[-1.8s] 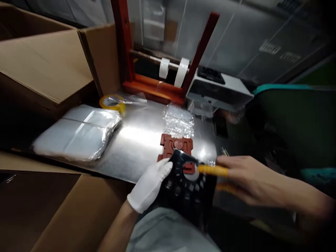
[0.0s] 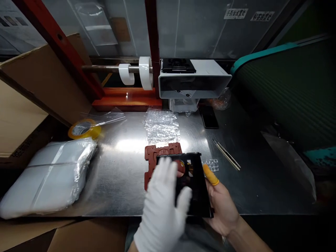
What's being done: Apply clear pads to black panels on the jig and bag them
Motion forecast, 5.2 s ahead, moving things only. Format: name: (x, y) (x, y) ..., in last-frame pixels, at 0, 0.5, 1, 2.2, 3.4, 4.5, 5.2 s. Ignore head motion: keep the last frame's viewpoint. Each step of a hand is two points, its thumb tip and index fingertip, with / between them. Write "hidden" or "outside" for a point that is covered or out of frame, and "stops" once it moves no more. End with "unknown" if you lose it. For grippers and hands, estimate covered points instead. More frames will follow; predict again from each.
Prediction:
black plastic panel: (185, 185) (166, 165) stops
metal utility knife: (227, 155) (227, 155) (227, 155) (174, 158) (170, 157) (173, 159) (170, 155)
left hand: (185, 188)/(174, 161) (155, 157)/(150, 158) (146, 158)/(142, 155) (155, 188)/(155, 175) (154, 191)/(156, 174) (156, 189)/(157, 174) (156, 188)/(157, 173)
right hand: (204, 166)/(182, 166) (185, 175)/(190, 151) (184, 182)/(186, 160) (172, 160)/(170, 157) (168, 157)/(168, 156) (170, 159)/(173, 157) (168, 157)/(170, 157)

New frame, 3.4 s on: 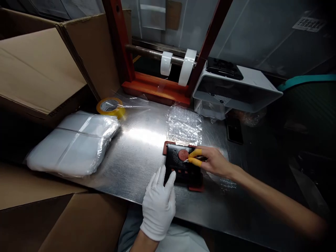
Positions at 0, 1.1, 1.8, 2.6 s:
metal utility knife: (195, 160) (197, 163) (196, 159) (259, 178)
left hand: (168, 187)/(174, 172) (169, 186)/(175, 172) (170, 185)/(175, 171) (174, 156)/(162, 142)
right hand: (192, 159)/(191, 158) (193, 161)/(194, 160) (192, 159)/(193, 160) (256, 178)/(253, 171)

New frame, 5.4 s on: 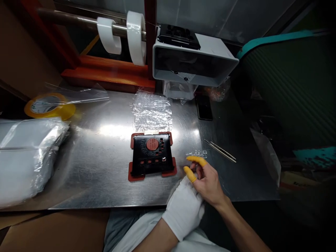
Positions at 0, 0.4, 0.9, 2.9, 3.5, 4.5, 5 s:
small clear pad: hidden hidden (201, 169) (157, 161) stops
small clear pad: hidden hidden hidden hidden (203, 165) (154, 165) (149, 161)
right hand: (189, 170)/(188, 160) (204, 174)/(199, 169) (208, 171)/(203, 169) (177, 172)/(173, 163) (211, 169)/(207, 167) (158, 168)/(155, 162) (151, 164)/(149, 159)

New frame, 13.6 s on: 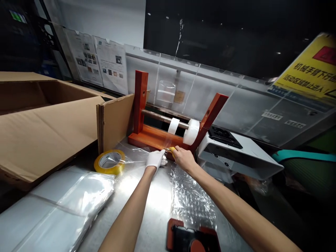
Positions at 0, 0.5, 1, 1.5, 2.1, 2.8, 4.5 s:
metal utility knife: (172, 151) (267, 239) outside stops
strip of clear film: (167, 143) (190, 178) outside outside outside outside outside
left hand: (166, 151)/(165, 155) (176, 174)/(172, 184) outside outside outside outside unknown
right hand: (174, 154)/(172, 152) (269, 248)/(264, 238) outside outside outside outside outside

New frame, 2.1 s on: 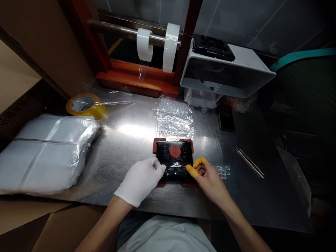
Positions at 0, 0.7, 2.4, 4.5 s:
left hand: (163, 165)/(155, 174) (169, 167)/(158, 165) unknown
right hand: (188, 167)/(194, 170) (188, 167)/(195, 169) (179, 167)/(190, 165) (180, 170)/(192, 167)

